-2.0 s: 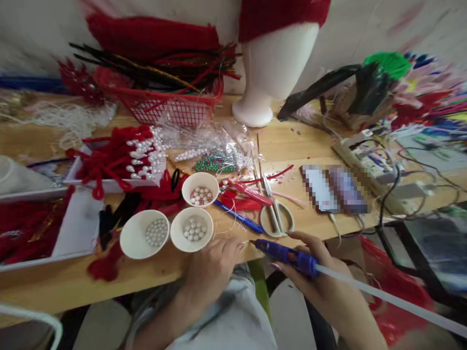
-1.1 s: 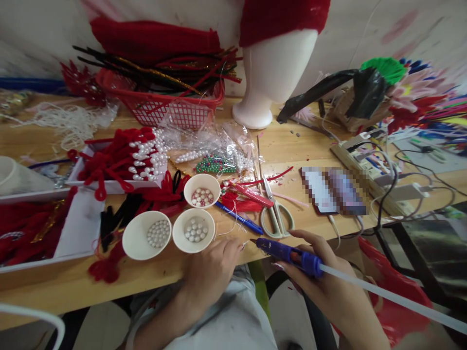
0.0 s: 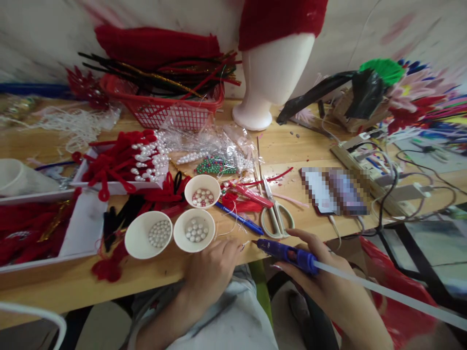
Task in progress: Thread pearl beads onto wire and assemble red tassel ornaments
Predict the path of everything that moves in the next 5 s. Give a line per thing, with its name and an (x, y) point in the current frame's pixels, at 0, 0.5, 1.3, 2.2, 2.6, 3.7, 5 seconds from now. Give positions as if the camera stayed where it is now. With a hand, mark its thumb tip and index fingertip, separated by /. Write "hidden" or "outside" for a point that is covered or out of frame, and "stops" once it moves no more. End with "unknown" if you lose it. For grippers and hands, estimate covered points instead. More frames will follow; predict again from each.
blue hot glue gun: (292, 256) (289, 257) (302, 157) (293, 165) stops
left hand: (239, 245)/(240, 250) (240, 244)/(239, 248) (235, 244)/(237, 252) (230, 245)/(233, 250) (238, 251)/(241, 246) (228, 248)/(235, 253) (241, 243)/(239, 253)
right hand: (279, 255)/(282, 233) (276, 259)/(280, 236) (293, 156)/(295, 156) (249, 244)/(244, 241) (250, 240)/(248, 253) (305, 228)/(298, 221) (256, 257)/(249, 258)

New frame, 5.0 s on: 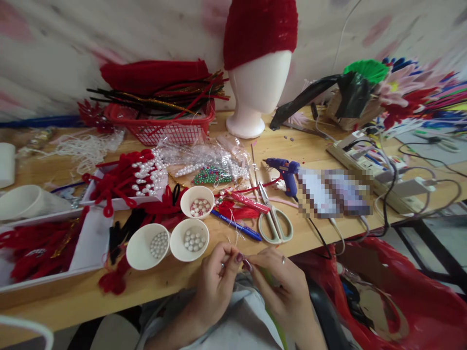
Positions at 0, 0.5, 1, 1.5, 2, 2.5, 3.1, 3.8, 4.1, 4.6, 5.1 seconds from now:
thin white beading string: (236, 236) (242, 245) (240, 237) (239, 233) (237, 231) (238, 231) (239, 231) (239, 231) stops
white pearl bead: hidden (232, 246) (234, 247) (234, 246) (237, 245) (239, 247) (240, 245) (241, 247) (243, 251) (244, 254) (237, 253)
left hand: (237, 250)/(236, 260) (235, 235)/(237, 230) (237, 228)/(261, 240) (236, 229)/(262, 237) (237, 230)/(241, 241) (240, 237)/(247, 241) (246, 245)/(246, 239) (244, 247)/(244, 244) (246, 249)/(244, 243) (246, 252)/(244, 253) (240, 250)/(237, 250)
right hand: (251, 264)/(243, 265) (256, 269)/(249, 273) (247, 263)/(245, 267) (243, 257)/(243, 268) (243, 256)/(239, 256) (246, 258)/(238, 256) (248, 257)/(241, 253) (246, 260)/(240, 255) (254, 261)/(245, 256) (255, 260)/(246, 258) (252, 271)/(251, 256)

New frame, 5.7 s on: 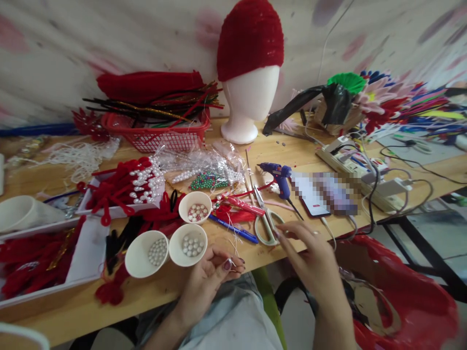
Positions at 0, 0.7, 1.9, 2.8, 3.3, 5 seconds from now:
thin white beading string: (235, 245) (232, 240) (224, 240) (234, 235) stops
left hand: (234, 259)/(230, 259) (229, 258)/(228, 261) (216, 251)/(228, 252) (224, 253)/(228, 253) stops
right hand: (278, 232)/(274, 229) (242, 203)/(231, 202) (230, 167)/(226, 162) (216, 162)/(223, 141) (228, 150)/(233, 146) unknown

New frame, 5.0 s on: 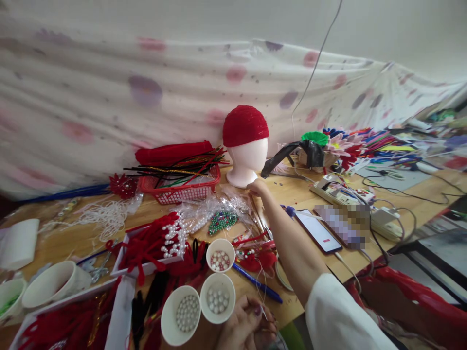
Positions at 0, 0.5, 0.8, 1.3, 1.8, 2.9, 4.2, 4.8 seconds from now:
thin white beading string: (262, 287) (262, 288) (263, 289) (265, 284) (266, 284) (266, 289) (265, 288) (268, 295)
white pearl bead: hidden hidden hidden (253, 300) (254, 299) (256, 303) (265, 313) (271, 320)
left hand: (258, 307)/(258, 308) (258, 307)/(258, 308) (260, 306)/(256, 306) (258, 300)/(252, 298) (258, 299)/(252, 299) (259, 302)/(255, 301) (262, 303)/(262, 315) (269, 310)/(265, 318)

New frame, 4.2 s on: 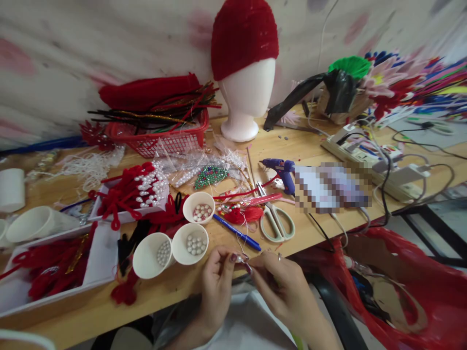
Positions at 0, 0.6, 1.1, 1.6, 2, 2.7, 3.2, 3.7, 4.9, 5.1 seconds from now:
red ornament with pearls: (248, 209) (248, 209) (248, 209) (248, 209) (254, 212) (249, 221) stops
thin white beading string: (243, 238) (244, 245) (242, 243) (245, 245) (204, 248) (179, 247) (186, 263) (257, 235) (238, 210) (236, 209)
left hand: (235, 251)/(237, 259) (240, 258)/(238, 263) (234, 249)/(233, 260) (232, 258)/(230, 265) (122, 255)/(139, 270) (135, 250)/(139, 260) (171, 247)/(163, 248) (113, 213)/(116, 209) (160, 253)/(164, 259) (156, 247)/(169, 253)
right hand: (253, 267)/(249, 276) (256, 274)/(253, 284) (272, 263)/(271, 274) (240, 278)/(248, 279) (250, 230)/(252, 235) (276, 191)/(271, 180) (193, 265)/(203, 275) (283, 197)/(278, 205) (250, 208)/(248, 214) (251, 210)/(248, 216)

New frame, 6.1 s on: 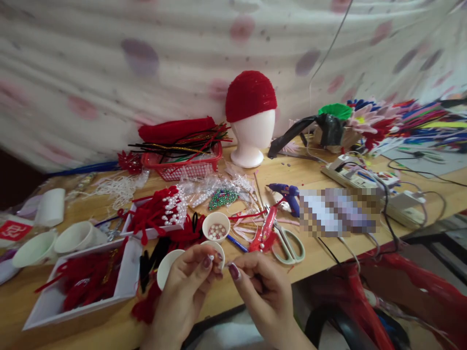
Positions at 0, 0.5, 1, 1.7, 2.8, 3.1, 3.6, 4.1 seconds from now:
thin white beading string: (239, 245) (236, 243) (236, 242) (236, 237) (236, 230) stops
white pearl bead: (213, 257) (217, 260) (220, 265) (221, 265) (215, 264) (216, 264) (214, 267) (212, 267)
left hand: (215, 261)/(211, 255) (216, 263)/(212, 256) (221, 268)/(216, 261) (219, 269)/(220, 264) (214, 266)/(217, 264) (215, 267)/(218, 264) (211, 268)/(214, 264) (211, 270)/(208, 257)
right hand: (230, 268)/(229, 279) (226, 265)/(224, 274) (226, 266)/(226, 279) (227, 266)/(226, 279) (226, 271)/(214, 277) stops

